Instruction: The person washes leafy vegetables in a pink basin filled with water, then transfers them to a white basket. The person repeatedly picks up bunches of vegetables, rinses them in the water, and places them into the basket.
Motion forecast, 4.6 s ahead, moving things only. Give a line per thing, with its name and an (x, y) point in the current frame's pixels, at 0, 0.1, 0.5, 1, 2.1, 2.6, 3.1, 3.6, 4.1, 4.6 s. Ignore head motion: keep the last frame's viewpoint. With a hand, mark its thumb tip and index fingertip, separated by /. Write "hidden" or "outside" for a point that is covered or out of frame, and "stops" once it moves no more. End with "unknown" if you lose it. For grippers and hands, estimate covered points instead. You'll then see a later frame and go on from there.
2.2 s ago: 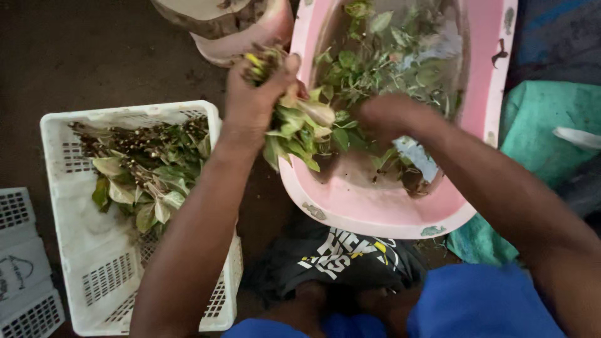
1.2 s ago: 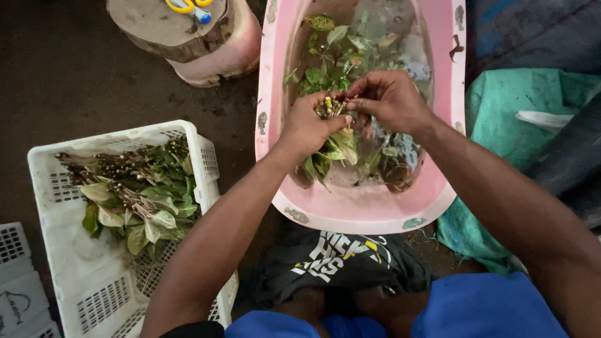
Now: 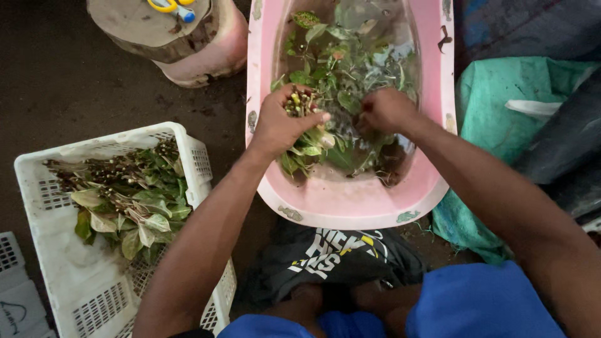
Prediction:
large bunch of leafy stems: (305, 130) (307, 130) (314, 135) (312, 132) (317, 132) (314, 134) (309, 134) (283, 141) (192, 177) (133, 213)
left hand: (325, 116)/(315, 97) (326, 117)/(318, 103) (333, 125)/(330, 107) (330, 111)/(328, 101) (331, 112)/(328, 109) (329, 114)/(330, 110) (321, 110)/(322, 115) (294, 113)/(300, 106) (188, 150)/(191, 142) (137, 201)/(126, 186)
right hand: (365, 117)/(362, 110) (359, 106)/(360, 100) (352, 89)/(356, 97) (335, 105)/(335, 115) (342, 80)/(344, 82) (331, 102)/(327, 98) (334, 90)/(334, 92) (305, 60)/(302, 51) (190, 110)/(182, 101) (158, 210)/(155, 202)

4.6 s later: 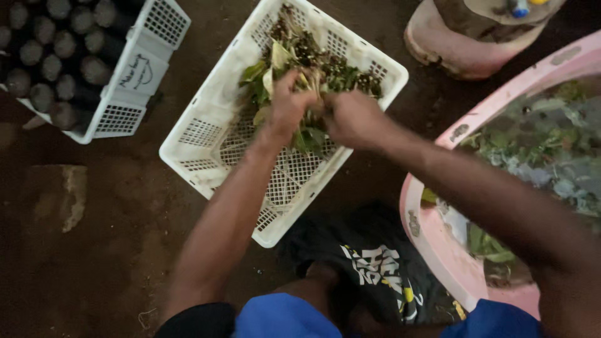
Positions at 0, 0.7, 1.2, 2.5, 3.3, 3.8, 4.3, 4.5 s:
large bunch of leafy stems: (310, 103) (313, 95) (313, 98) (295, 90) (308, 98) stops
small bunch of leafy stems: hidden hidden hidden hidden hidden (466, 173) (494, 171) (500, 176)
left hand: (316, 97)/(318, 78) (313, 97)/(304, 96) (297, 97)/(290, 94) (295, 104)/(291, 103) (448, 162)/(461, 157) (453, 178)/(458, 174) (501, 167)/(499, 165) (499, 174)/(502, 171)
right hand: (322, 117)/(323, 109) (325, 128)/(332, 108) (327, 122)/(333, 130) (297, 112)/(304, 113) (457, 211)/(455, 185) (527, 205)/(515, 204) (536, 204)/(521, 196) (514, 200)/(510, 190)

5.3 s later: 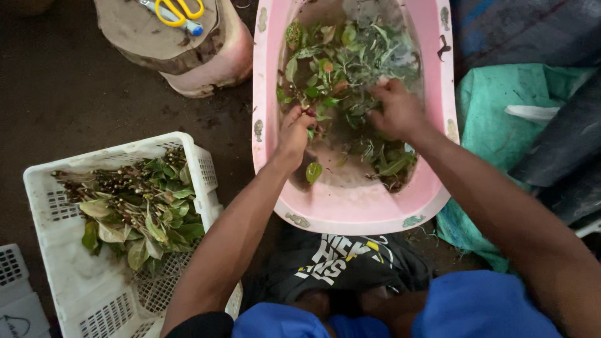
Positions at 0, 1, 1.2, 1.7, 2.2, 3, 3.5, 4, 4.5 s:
small bunch of leafy stems: (312, 115) (318, 118) (320, 120) (314, 120) (327, 126) (320, 127) (314, 129) stops
left hand: (312, 119)/(315, 110) (328, 118)/(327, 108) (330, 119)/(330, 108) (315, 110)/(315, 100) (331, 122)/(333, 118) (321, 118)/(325, 112) (313, 113)/(316, 108) (324, 117)/(326, 111) (315, 108)/(318, 111)
right hand: (372, 114)/(369, 93) (349, 122)/(348, 122) (343, 126)/(341, 125) (346, 119)/(343, 122) (336, 138)/(335, 139) (330, 137)/(325, 121) (339, 136)/(342, 136) (357, 117)/(358, 110) (345, 118)/(344, 111)

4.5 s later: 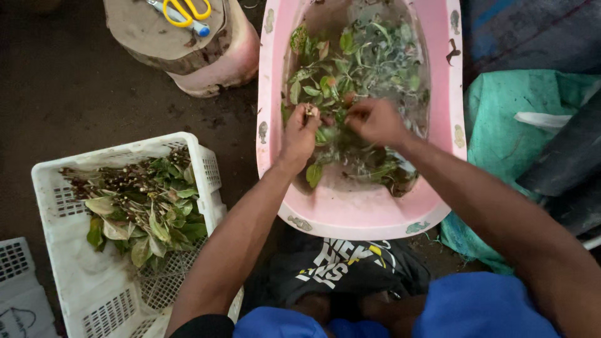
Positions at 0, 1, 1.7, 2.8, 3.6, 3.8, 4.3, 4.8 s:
left hand: (320, 110)/(323, 113) (330, 120)/(333, 113) (324, 115)/(327, 110) (335, 120)/(335, 109) (320, 116)/(322, 106) (319, 113)/(322, 108) (332, 118)/(336, 116) (315, 108)/(317, 111)
right hand: (350, 121)/(350, 113) (335, 125)/(330, 116) (375, 93)/(372, 85) (340, 110)/(341, 111) (351, 116)/(350, 112) (350, 116)/(349, 110) (340, 130)/(339, 125) (358, 101)/(342, 94)

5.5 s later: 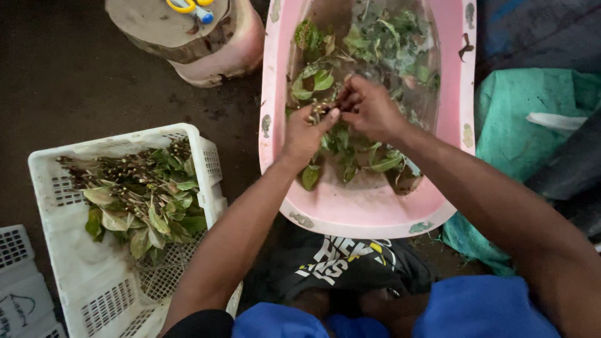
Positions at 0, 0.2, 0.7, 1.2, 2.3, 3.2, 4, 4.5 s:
small bunch of leafy stems: (331, 131) (325, 128) (331, 131) (337, 136) (336, 135) (324, 132) (314, 128) (318, 129)
left hand: (339, 112)/(338, 111) (328, 107)/(331, 107) (337, 115)/(337, 112) (352, 131)/(343, 117) (343, 127)/(346, 114) (331, 115)/(326, 103) (313, 104)/(315, 98) (321, 109)/(320, 110)
right hand: (340, 117)/(341, 103) (353, 122)/(352, 114) (381, 135)/(374, 129) (360, 114)/(359, 112) (348, 119)/(342, 112) (366, 112)/(364, 108) (366, 89)/(362, 83) (350, 99)/(352, 95)

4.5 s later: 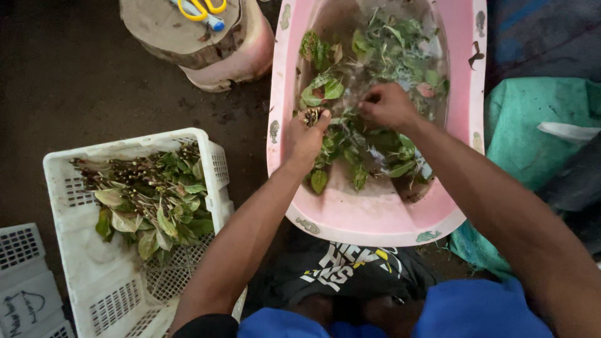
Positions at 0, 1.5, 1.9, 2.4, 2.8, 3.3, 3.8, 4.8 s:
small bunch of leafy stems: (325, 134) (339, 138) (332, 140) (326, 134) (325, 136) (331, 137) (325, 133) (346, 138)
left hand: (328, 115)/(327, 116) (341, 117)/(344, 106) (334, 112)/(340, 115) (322, 107)/(329, 110) (326, 111)/(331, 112) (337, 115)/(339, 107) (321, 106)/(327, 107) (360, 118)/(360, 108)
right hand: (358, 105)/(360, 101) (349, 113)/(345, 108) (415, 150)/(402, 119) (394, 106)/(393, 103) (390, 125)/(379, 98) (352, 119)/(354, 112) (361, 142)/(357, 135) (366, 135)/(365, 129)

